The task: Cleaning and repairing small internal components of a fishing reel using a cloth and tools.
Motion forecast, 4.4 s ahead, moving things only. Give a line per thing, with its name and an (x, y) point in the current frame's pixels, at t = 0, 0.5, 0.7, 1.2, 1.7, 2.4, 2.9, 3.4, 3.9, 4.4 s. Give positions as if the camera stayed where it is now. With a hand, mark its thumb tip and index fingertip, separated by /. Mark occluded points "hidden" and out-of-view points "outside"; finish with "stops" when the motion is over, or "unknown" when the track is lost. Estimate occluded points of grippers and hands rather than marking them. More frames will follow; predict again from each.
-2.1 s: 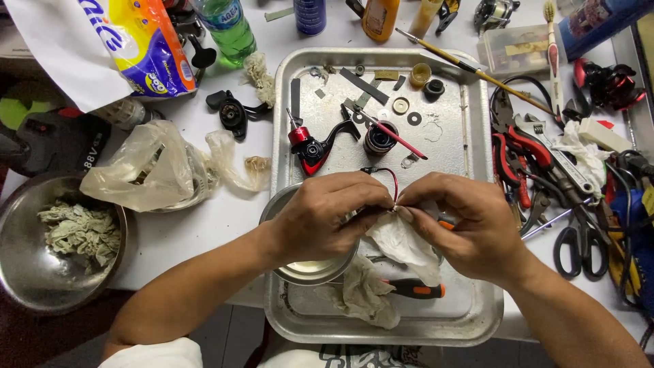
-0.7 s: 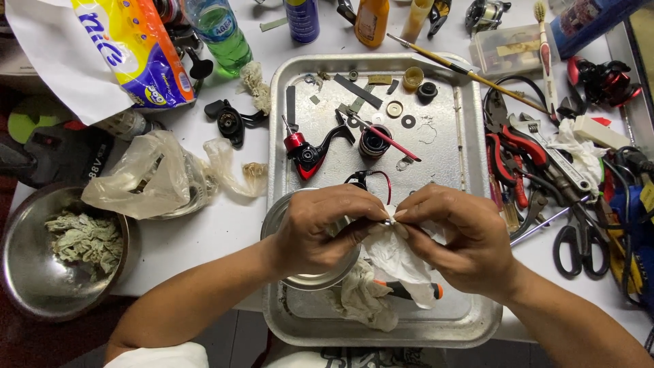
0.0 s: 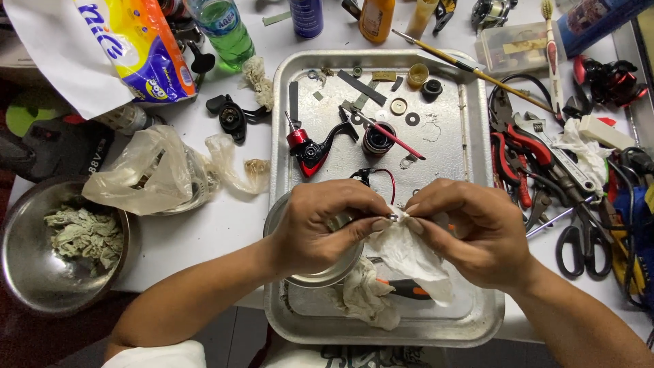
white tissue: (409, 256) (409, 254) (406, 256) (406, 261) (410, 265) (407, 271) (408, 270) (408, 274) (413, 271) (421, 244)
tiny metal bearing: (393, 217) (393, 219) (394, 219) (396, 223) (397, 223) (394, 232) (395, 232) (395, 235) (394, 235) (389, 209)
left hand: (383, 218)/(387, 214) (388, 221)/(390, 215) (386, 220)/(392, 219) (387, 222)/(394, 221) (387, 225)/(392, 221) (386, 228)/(394, 225) (384, 229)/(394, 226) (388, 230)/(397, 228) (386, 229)/(394, 229) (379, 216)/(382, 210)
right hand: (412, 224)/(411, 217) (409, 220)/(400, 213) (401, 221)/(398, 217) (406, 223)/(405, 221) (406, 224)/(411, 220) (400, 229)/(411, 223) (402, 230)/(408, 226) (404, 236)/(408, 232) (403, 234)/(409, 230) (427, 213)/(427, 197)

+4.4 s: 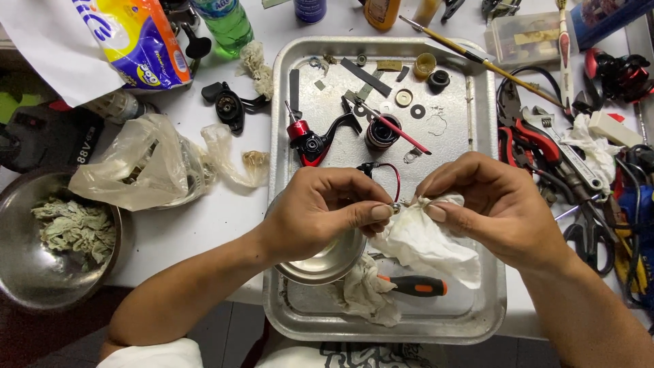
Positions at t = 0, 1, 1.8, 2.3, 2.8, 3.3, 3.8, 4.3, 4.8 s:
small steel bowl: (315, 235) (315, 235) (309, 238) (124, 292) (14, 227) (51, 226) (45, 229) stops
white tissue: (427, 243) (390, 237) (416, 197) (418, 192) (433, 187) (441, 187) (441, 194) (420, 240) (404, 228)
left hand: (386, 214)/(388, 208) (395, 227)/(391, 225) (300, 197)/(315, 179) (103, 229)/(109, 200) outside (3, 198)/(0, 181) unknown
right hand: (434, 211)/(435, 194) (405, 212)/(406, 202) (429, 181)/(432, 166) (431, 176)/(435, 161) (446, 172)/(450, 156) (457, 175)/(460, 155) (455, 187)/(459, 165) (428, 227)/(432, 216) (422, 212)/(424, 191)

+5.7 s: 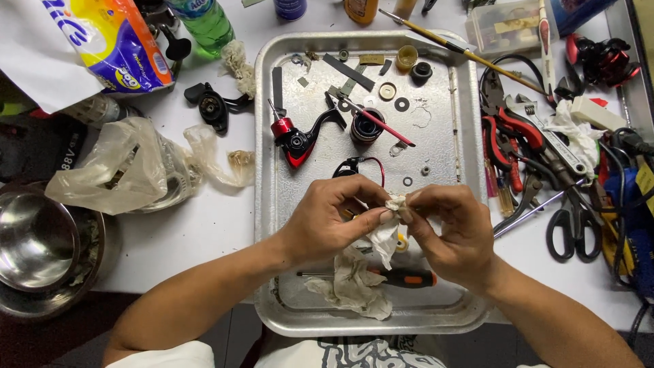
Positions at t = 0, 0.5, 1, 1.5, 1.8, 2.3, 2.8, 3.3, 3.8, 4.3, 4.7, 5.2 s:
left hand: (387, 216)/(391, 202) (382, 200)/(386, 199) (384, 203)/(381, 203) (386, 212)/(386, 194) (385, 211)/(385, 200) (381, 210)/(380, 205) (381, 213)/(378, 205) (381, 208)/(377, 201) (380, 212)/(376, 196) (376, 213)/(377, 207) (374, 215)/(372, 214) (378, 223)/(382, 231)
right hand: (406, 211)/(411, 199) (395, 208)/(396, 200) (392, 212)/(397, 202) (399, 207)/(399, 199) (392, 201)/(394, 198) (390, 203)/(390, 199) (395, 210)/(394, 202) (388, 201)/(387, 196) (390, 205)/(387, 202) (401, 208)/(395, 202) (399, 212)/(395, 204) (398, 216)/(392, 212)

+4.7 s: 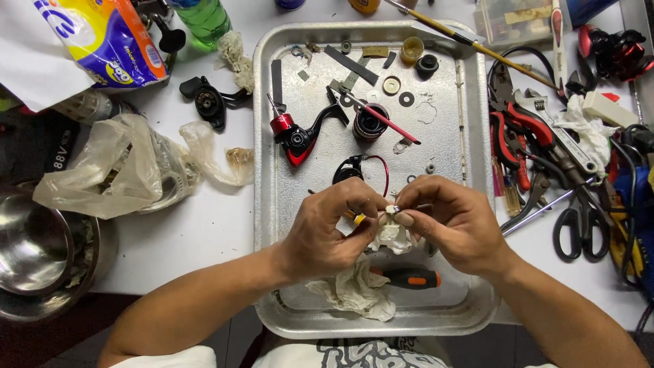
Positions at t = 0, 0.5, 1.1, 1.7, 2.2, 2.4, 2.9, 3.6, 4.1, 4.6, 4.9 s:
white tissue: (391, 233) (388, 242) (391, 240) (397, 247) (384, 241) (396, 241) (395, 237) (391, 237) (388, 224) (389, 235) (392, 235)
left hand: (377, 216)/(376, 216) (382, 224)/(385, 233) (381, 225)/(376, 233) (388, 228)/(378, 242) (381, 223)/(385, 237) (383, 221)/(375, 230) (383, 220)/(372, 229) (382, 223)/(379, 231) (377, 209)/(370, 209) (386, 219)/(377, 200) (388, 216)/(385, 202)
right hand: (403, 213)/(399, 205) (402, 217)/(396, 213) (402, 221)/(396, 215) (408, 223)/(403, 219) (401, 220)/(393, 216) (405, 220)/(400, 211) (403, 215)/(401, 209) (403, 216)/(397, 212) (412, 214)/(404, 212) (412, 217)/(402, 215) (408, 214)/(403, 207)

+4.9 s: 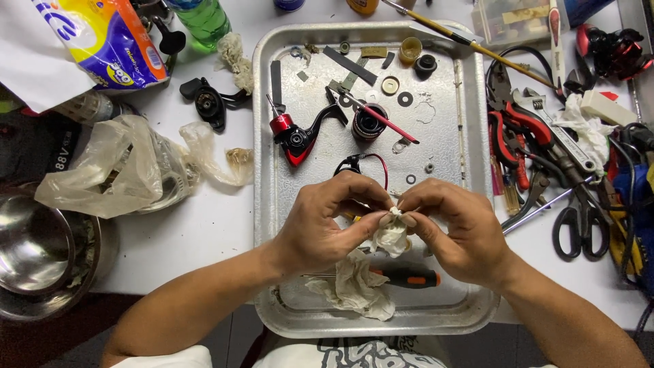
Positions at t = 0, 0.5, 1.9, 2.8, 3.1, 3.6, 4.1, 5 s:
white tissue: (390, 234) (394, 231) (390, 262) (393, 259) (389, 259) (393, 245) stops
left hand: (386, 215)/(383, 201) (386, 215)/(391, 210) (385, 221)/(389, 220) (383, 219)/(391, 218) stops
right hand: (407, 213)/(401, 206) (400, 213)/(397, 207) (399, 219)/(391, 222) (403, 222)/(395, 224) (403, 223)/(395, 223) (405, 215)/(401, 208) stops

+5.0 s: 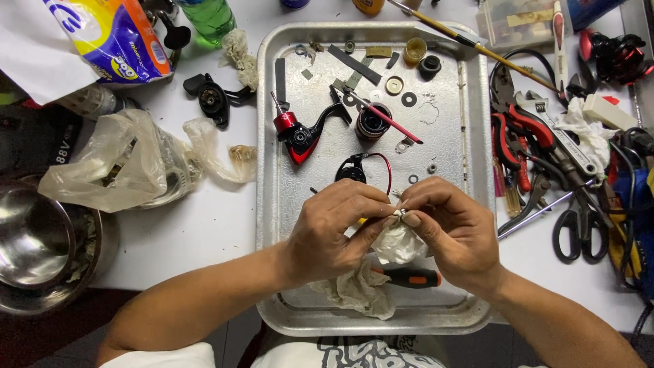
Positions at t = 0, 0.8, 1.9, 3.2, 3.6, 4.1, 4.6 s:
white tissue: (398, 242) (393, 242) (392, 240) (355, 234) (361, 234) (357, 228) (353, 218)
tiny metal bearing: (402, 213) (396, 211) (414, 195) (403, 215) (400, 209) (393, 193) (382, 182)
left hand: (388, 216)/(394, 213) (386, 215)/(390, 214) (380, 218)/(378, 217) (396, 219)/(404, 203) (400, 214)/(402, 200) (391, 195)/(391, 180) (377, 189)/(377, 180)
right hand: (407, 211)/(404, 207) (401, 218)/(404, 210) (422, 195)/(420, 186) (413, 219)/(405, 220) (420, 209)/(402, 226) (427, 196)/(418, 198) (483, 166)/(488, 153)

